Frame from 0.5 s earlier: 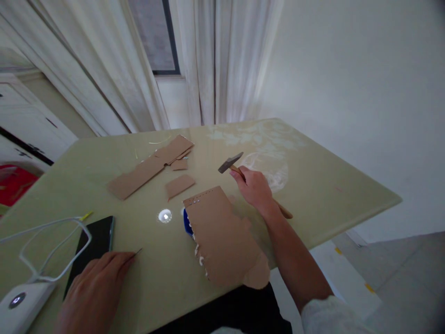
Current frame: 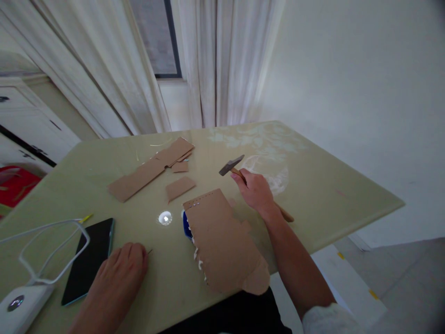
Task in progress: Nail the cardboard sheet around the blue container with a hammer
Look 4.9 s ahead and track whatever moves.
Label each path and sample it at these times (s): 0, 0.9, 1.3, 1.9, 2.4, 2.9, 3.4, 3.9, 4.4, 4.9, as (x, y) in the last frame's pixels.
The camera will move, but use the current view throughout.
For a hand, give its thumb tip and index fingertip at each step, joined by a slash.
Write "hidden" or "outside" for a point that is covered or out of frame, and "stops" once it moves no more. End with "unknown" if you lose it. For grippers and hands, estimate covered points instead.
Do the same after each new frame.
hammer with wooden handle: (254, 189) (252, 189) (248, 188) (248, 189) (246, 190) stops
metal nail: (148, 252) (187, 183) (191, 187) (198, 190) stops
left hand: (143, 257)/(142, 266) (192, 189)/(187, 188) (188, 188)/(190, 191) (197, 192)/(203, 191) (201, 195)/(204, 191) (202, 197)/(203, 198) (199, 196)/(203, 199) stops
right hand: (233, 174)/(238, 181) (230, 176)/(236, 184) (227, 178)/(235, 187) (226, 179)/(234, 187) (224, 181)/(232, 189) stops

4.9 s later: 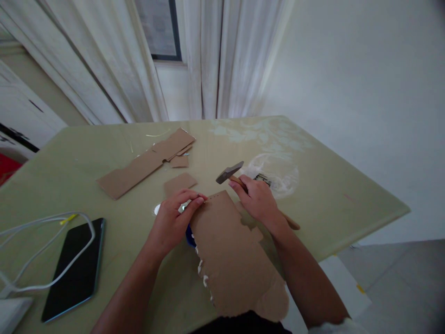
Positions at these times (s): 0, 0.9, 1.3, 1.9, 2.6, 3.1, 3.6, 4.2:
right hand: (230, 182)/(238, 192) (231, 181)/(239, 191) (230, 182)/(239, 192) (230, 182)/(238, 191) (230, 181)/(238, 191) (223, 187)/(236, 196) (217, 191)/(233, 196) (218, 191)/(233, 196)

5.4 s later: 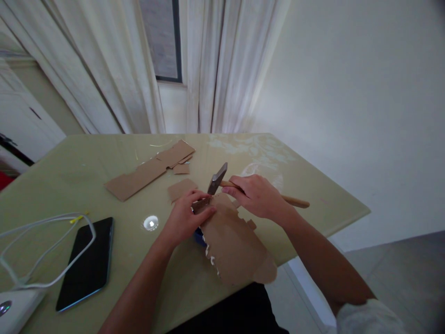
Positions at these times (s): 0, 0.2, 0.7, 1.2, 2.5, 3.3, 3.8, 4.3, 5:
hammer with wooden handle: (253, 191) (253, 192) (252, 194) (250, 195) (246, 184) (236, 193) stops
left hand: (214, 206)/(213, 199) (215, 208)/(212, 198) (214, 208)/(213, 198) (214, 208)/(213, 198) (213, 207)/(211, 199) (208, 198)/(211, 198) (207, 193)/(210, 197) (206, 192)/(208, 198) (203, 191)/(206, 196)
right hand: (223, 188)/(234, 193) (223, 189)/(233, 194) (222, 192)/(232, 195) (220, 194)/(230, 197) (225, 172)/(226, 181) (219, 186)/(218, 184) (219, 187)/(219, 187) (220, 188)/(220, 188) (225, 191)/(223, 185)

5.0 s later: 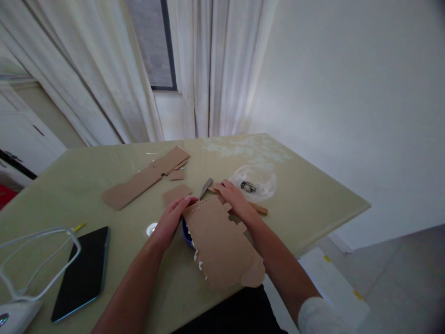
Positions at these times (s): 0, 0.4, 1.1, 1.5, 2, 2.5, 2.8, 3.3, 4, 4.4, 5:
metal nail: hidden hidden hidden hidden hidden hidden hidden hidden (257, 175) (227, 181) (183, 190)
left hand: (192, 196)/(198, 200) (186, 192)/(192, 197) (186, 193)/(190, 198) (186, 193)/(190, 198) (188, 193)/(191, 198) (186, 193)/(190, 198) (187, 193)/(190, 198) (187, 193)/(191, 198) (187, 193)/(190, 197) (183, 190)/(187, 192) (184, 191)/(188, 194)
right hand: (218, 194)/(217, 188) (252, 181)/(251, 185) (247, 185)/(248, 185) (248, 184)/(248, 184) (249, 181)/(249, 183) (251, 184)/(252, 186) (250, 184)/(252, 188) (251, 184)/(253, 187) (256, 174)/(255, 176) (228, 181)/(229, 183) (183, 187)/(185, 188)

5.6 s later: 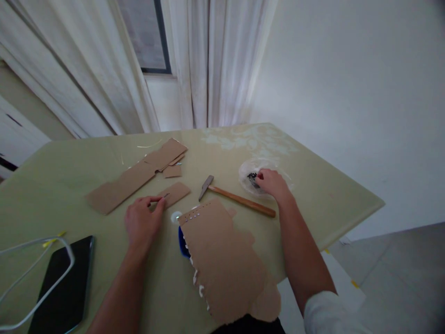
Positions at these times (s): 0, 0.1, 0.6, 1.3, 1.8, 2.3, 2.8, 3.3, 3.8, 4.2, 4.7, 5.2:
metal nail: (164, 197) (167, 196) (165, 197) (165, 198) (164, 198) (163, 197) (162, 197) (154, 201) stops
metal nail: hidden hidden hidden hidden hidden hidden hidden (252, 178) (208, 214) (158, 190) (160, 197) (160, 199)
metal nail: hidden hidden hidden hidden hidden hidden hidden hidden (214, 213) (209, 190) (216, 185) (215, 193)
left hand: (164, 198)/(161, 200) (164, 198)/(160, 201) (161, 200)/(157, 201) (159, 201)/(156, 201) (159, 201)/(156, 202) (159, 201)/(156, 201) (159, 201)/(156, 201) (161, 196)/(158, 193) (205, 221)/(208, 213) (153, 193)/(156, 191) (149, 199)/(149, 198) (164, 193)/(165, 189)
right hand: (260, 178)/(258, 181) (260, 180)/(257, 181) (259, 180)/(259, 180) (260, 179)/(261, 181) (258, 182)/(261, 183) (258, 181)/(262, 183) (261, 178)/(260, 181) (252, 177)/(254, 183) (212, 217)/(206, 215) (210, 199)/(207, 200) (213, 188)/(211, 191) (215, 197)/(219, 194)

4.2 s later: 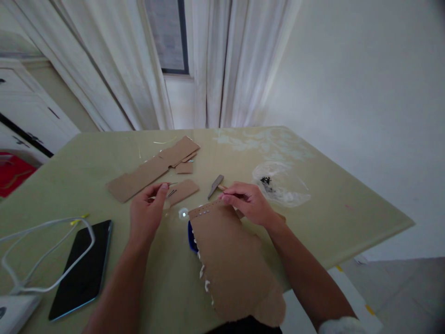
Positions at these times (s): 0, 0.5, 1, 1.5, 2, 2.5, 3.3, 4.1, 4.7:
metal nail: (172, 185) (172, 192) stops
metal nail: (221, 189) (228, 184) (227, 192) (229, 197) (209, 200) (211, 203) stops
left hand: (168, 186)/(170, 185) (163, 192)/(162, 191) (178, 188)/(179, 184) (226, 200)/(231, 200) (205, 194)/(203, 193) (209, 200)/(209, 201) (210, 202)/(211, 203) (210, 202)/(212, 203) (212, 204)/(213, 204)
right hand: (222, 197)/(219, 199) (225, 188)/(222, 190) (227, 196)/(231, 193) (230, 203)/(233, 198) (225, 190)/(228, 187) (227, 197)/(226, 190) (227, 197)/(225, 190) (227, 197)/(226, 190) (229, 194)/(229, 191)

